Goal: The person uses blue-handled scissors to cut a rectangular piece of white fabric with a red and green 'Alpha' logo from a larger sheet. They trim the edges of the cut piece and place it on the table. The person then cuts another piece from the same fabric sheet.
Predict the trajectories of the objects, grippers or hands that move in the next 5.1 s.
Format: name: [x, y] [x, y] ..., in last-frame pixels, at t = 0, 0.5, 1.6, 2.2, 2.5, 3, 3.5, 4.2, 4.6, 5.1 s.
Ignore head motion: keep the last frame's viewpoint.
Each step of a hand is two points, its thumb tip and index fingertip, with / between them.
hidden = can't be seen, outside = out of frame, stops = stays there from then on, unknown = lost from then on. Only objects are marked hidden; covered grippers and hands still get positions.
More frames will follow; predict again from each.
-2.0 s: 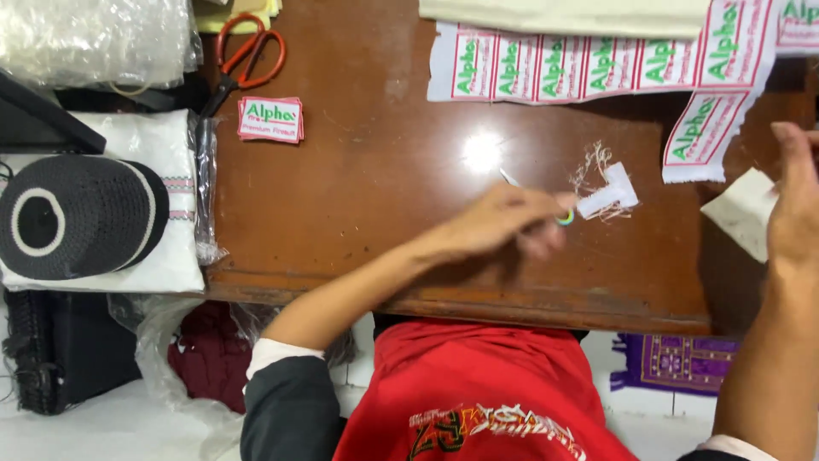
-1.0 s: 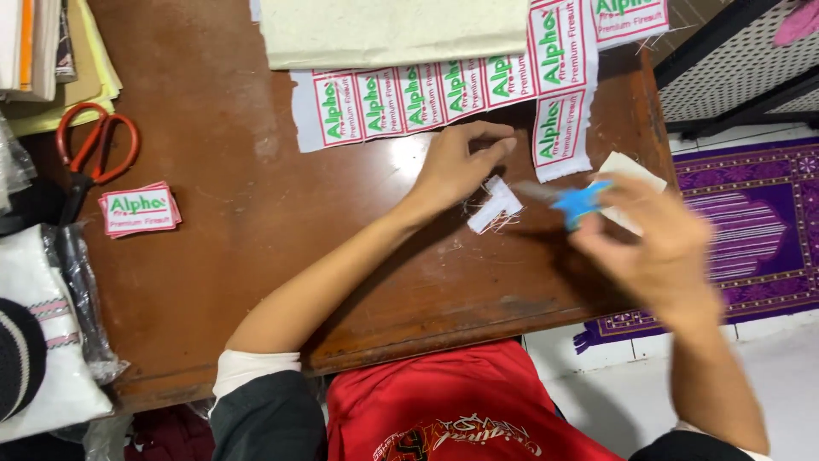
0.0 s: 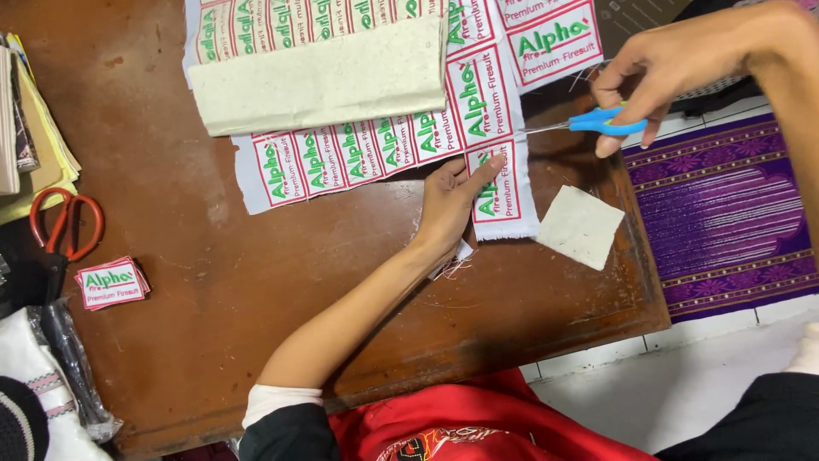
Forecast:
blue-handled scissors: [584, 123] [568, 129] [554, 133] [540, 135] [540, 133] [530, 134] [521, 137] [511, 141] [504, 145] [500, 149]
right hand: [606, 135]/[636, 115] [592, 144]/[620, 122] [581, 147]/[616, 121] [567, 149]/[601, 123] [573, 146]/[608, 125] [562, 148]/[597, 124] [552, 166]/[581, 130] [542, 156]/[573, 128] [531, 163]/[562, 131] [534, 162]/[557, 140]

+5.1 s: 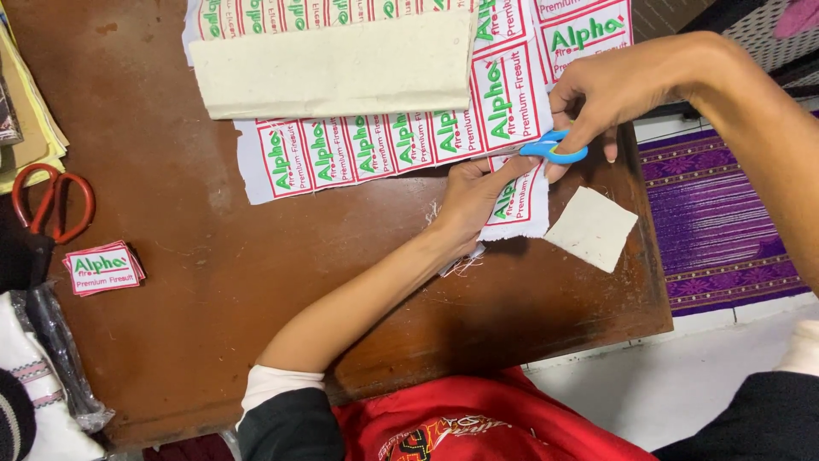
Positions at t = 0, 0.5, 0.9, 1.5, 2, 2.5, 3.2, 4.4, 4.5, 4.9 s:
blue-handled scissors: [535, 147] [549, 148] [622, 64] [491, 137] [304, 225] [339, 234] [363, 277] [342, 302] [345, 305] [360, 296]
Alpha logo fabric piece: [514, 196] [526, 206] [530, 198] [355, 227] [278, 280] [290, 255] [213, 248] [233, 253] [237, 257] [241, 261]
left hand: [536, 160]/[532, 169] [548, 167]/[542, 179] [542, 161]/[542, 166] [312, 205]/[319, 206] [258, 268]/[242, 233] [235, 257]/[312, 274] [264, 277]/[253, 257] [290, 284]/[271, 260] [293, 289]/[274, 265] [299, 295]/[280, 271]
right hand: [560, 161]/[586, 140] [573, 163]/[609, 142] [644, 99]/[662, 74] [508, 169]/[533, 170] [323, 254]/[331, 243] [339, 242]/[357, 255] [358, 302]/[371, 293] [338, 334]/[349, 330] [339, 338]/[344, 329] [356, 338]/[375, 326]

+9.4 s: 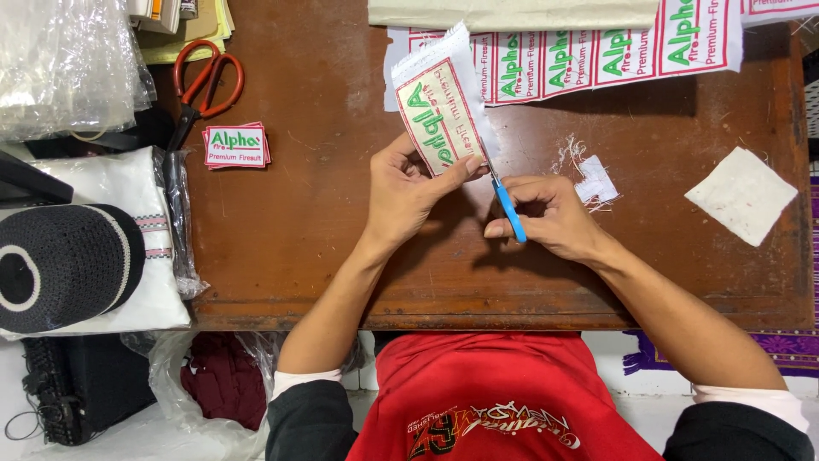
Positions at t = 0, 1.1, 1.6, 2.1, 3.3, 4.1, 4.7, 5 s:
blue-handled scissors: [502, 192] [549, 165] [549, 164] [502, 200] stops
Alpha logo fabric piece: [443, 105] [478, 171] [485, 151] [415, 104] [429, 115] [437, 118] [435, 121] [442, 122]
left hand: [475, 161]/[458, 138] [475, 170]/[480, 131] [497, 154]/[482, 145] [447, 128]/[416, 106] [462, 147]/[434, 123] [464, 155]/[437, 130] stops
right hand: [483, 231]/[512, 238] [505, 190]/[528, 185] [509, 174]/[533, 173] [476, 243]/[494, 235] [466, 239]/[495, 246] [469, 242]/[497, 242] stops

